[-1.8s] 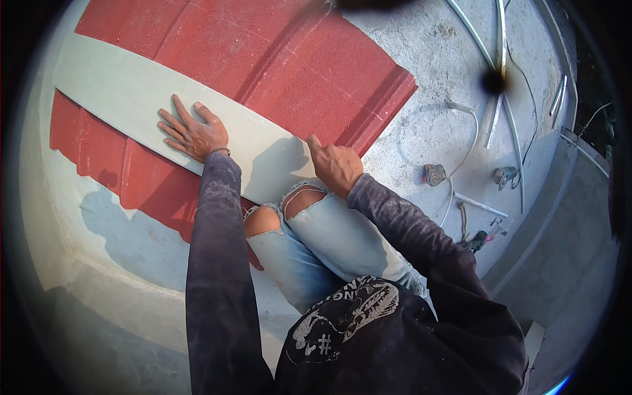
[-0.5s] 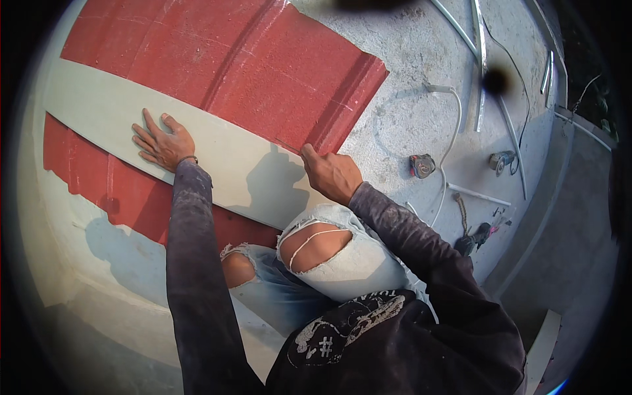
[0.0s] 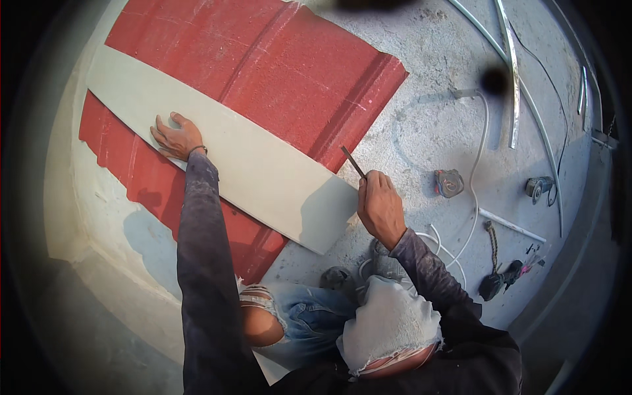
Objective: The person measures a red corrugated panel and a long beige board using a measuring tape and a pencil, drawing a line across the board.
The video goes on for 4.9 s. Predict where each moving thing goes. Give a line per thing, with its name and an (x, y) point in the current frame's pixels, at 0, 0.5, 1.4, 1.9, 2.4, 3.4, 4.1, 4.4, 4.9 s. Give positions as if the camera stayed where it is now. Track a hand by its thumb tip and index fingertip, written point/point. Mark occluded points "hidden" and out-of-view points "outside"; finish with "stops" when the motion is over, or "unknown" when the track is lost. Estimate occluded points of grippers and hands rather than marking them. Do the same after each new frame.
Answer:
long beige board: (212, 143) (199, 140) (191, 167) (188, 164) (189, 164) (197, 179) (210, 179) stops
thin flat marking tool: (354, 164) (321, 167) (304, 210) (302, 209) (301, 210) (303, 206) (319, 195) stops
left hand: (174, 113)/(157, 115) (158, 160)/(174, 157) (163, 193)/(181, 199) (160, 189)/(174, 195) (163, 189)/(174, 198) (162, 192)/(167, 204) (167, 188)/(172, 199) stops
right hand: (359, 179)/(367, 178) (320, 187)/(334, 188) (294, 225)/(307, 230) (290, 224)/(305, 229) (291, 225)/(304, 230) (294, 228)/(308, 228) (304, 215)/(320, 215) stops

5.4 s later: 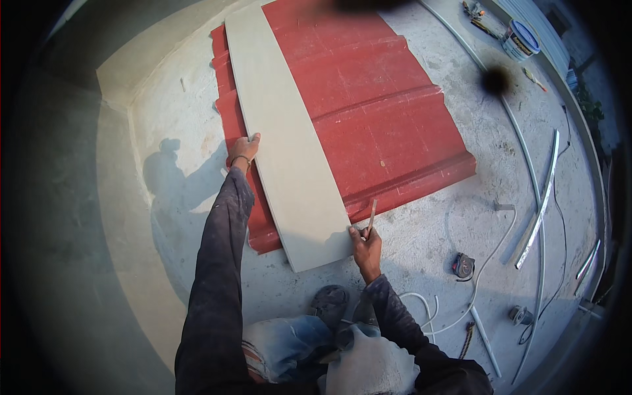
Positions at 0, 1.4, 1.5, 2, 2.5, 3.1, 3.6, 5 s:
long beige board: (282, 133) (287, 133) (288, 133) (283, 141) (278, 143) (273, 112) stops
thin flat marking tool: (371, 217) (357, 220) (357, 220) (356, 215) (356, 215) (288, 98) (292, 119) (263, 7)
left hand: (255, 131)/(246, 141) (249, 116)/(246, 133) (249, 116)/(246, 133) (248, 114)/(242, 126) (249, 115)/(241, 126) (287, 100)/(273, 85) (289, 102)/(277, 86) (272, 40)/(264, 30)
right hand: (350, 225)/(360, 234) (345, 222)/(352, 235) (345, 223)/(352, 236) (345, 220)/(351, 233) (343, 221)/(351, 233) (289, 109)/(295, 112) (294, 123)/(298, 125) (263, 9)/(265, 9)

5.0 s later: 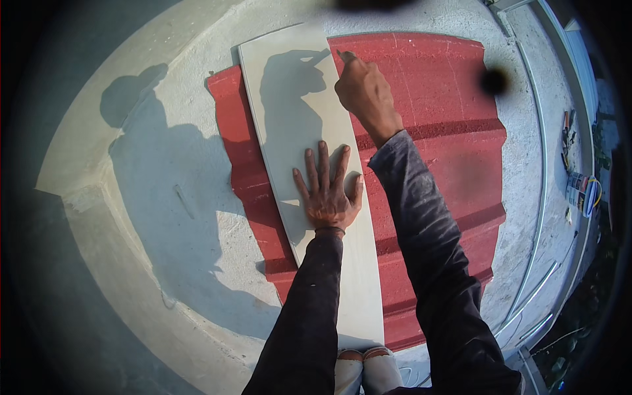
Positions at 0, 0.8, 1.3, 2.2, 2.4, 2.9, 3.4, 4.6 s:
thin flat marking tool: (341, 55) (338, 71) (335, 59) (338, 66) (338, 68) (354, 98) (357, 160) (376, 262)
left hand: (359, 173)/(347, 143) (352, 182)/(344, 147) (352, 183)/(344, 152) (351, 181)/(343, 148) (347, 184)/(343, 149) (345, 178)/(343, 148) (342, 170)/(340, 142) (345, 167)/(342, 139)
right hand: (344, 68)/(343, 60) (342, 88)/(353, 77) (337, 83)/(345, 81) (341, 85)/(344, 81) (339, 88)/(342, 84) (351, 127)/(363, 122) (358, 183)/(366, 172) (377, 277)/(380, 271)

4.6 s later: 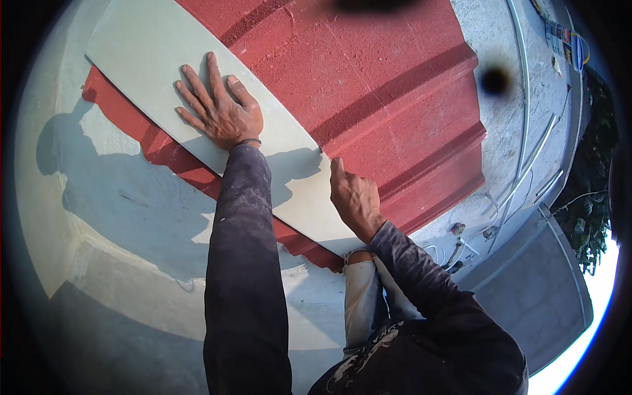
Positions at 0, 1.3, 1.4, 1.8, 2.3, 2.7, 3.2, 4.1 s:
thin flat marking tool: (327, 156) (339, 172) (352, 186) (365, 204) (383, 226) (374, 218) (385, 229) (382, 211)
left hand: (231, 75)/(211, 52) (233, 73)/(213, 50) (231, 73)/(211, 51) (230, 71)/(209, 49) (229, 69)/(208, 48) (221, 68)/(200, 49) (214, 61)/(193, 42) (351, 198)/(340, 187)
right hand: (336, 172)/(336, 164) (351, 196)/(353, 187) (358, 203)/(360, 195) (373, 218)/(373, 211) (389, 242)/(390, 235) (384, 240)/(388, 234) (393, 241)/(395, 236) (388, 222)/(388, 217)

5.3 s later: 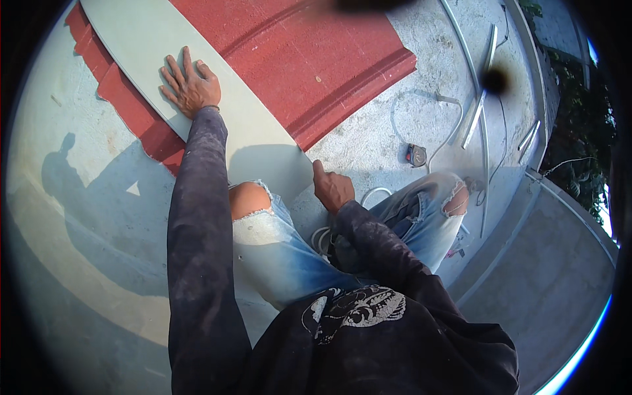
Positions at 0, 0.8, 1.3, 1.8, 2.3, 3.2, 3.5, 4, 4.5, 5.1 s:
long beige board: (209, 99) (197, 87) (182, 78) (169, 91) (147, 115) (149, 119) (149, 118) (150, 120) (152, 126) (157, 133)
thin flat marking tool: (308, 158) (322, 133) (319, 132) (308, 165) (269, 176) (261, 179) (261, 177) (263, 178) (272, 175) (274, 172)
left hand: (197, 58)/(184, 43) (183, 61)/(165, 52) (144, 103)/(143, 107) (142, 126)/(154, 131) (116, 148)/(130, 151) (120, 143)/(131, 147) stops
right hand: (323, 177)/(324, 171) (322, 148)/(326, 149) (296, 142)/(305, 151) (291, 167)/(297, 180) (254, 181)/(261, 196) (249, 186)/(256, 198) (249, 184)/(256, 197) (250, 185)/(258, 198) (262, 184)/(270, 196) (265, 179)/(272, 192)

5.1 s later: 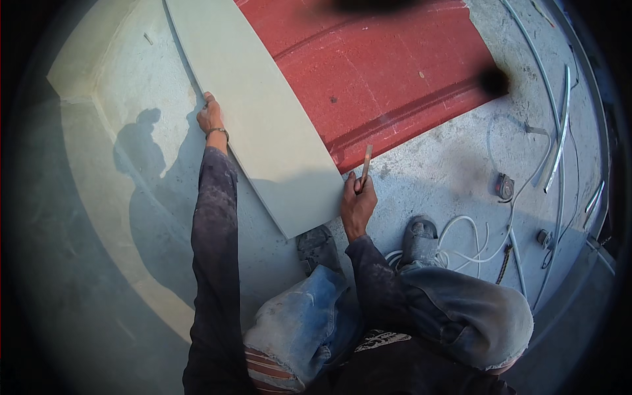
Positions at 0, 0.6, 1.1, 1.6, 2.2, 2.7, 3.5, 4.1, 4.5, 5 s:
long beige board: (249, 94) (252, 88) (240, 79) stops
thin flat marking tool: (365, 166) (367, 165) (351, 127) (423, 66) (489, 16) (450, 60) outside outside stops
left hand: (207, 89)/(217, 103) (208, 90)/(218, 106) (221, 110)/(200, 104) (273, 94)/(251, 76) (246, 113)/(235, 96) (163, 159)/(160, 149) outside outside stops
right hand: (353, 171)/(357, 188) (354, 171)/(358, 187) (347, 147)/(338, 151) unknown

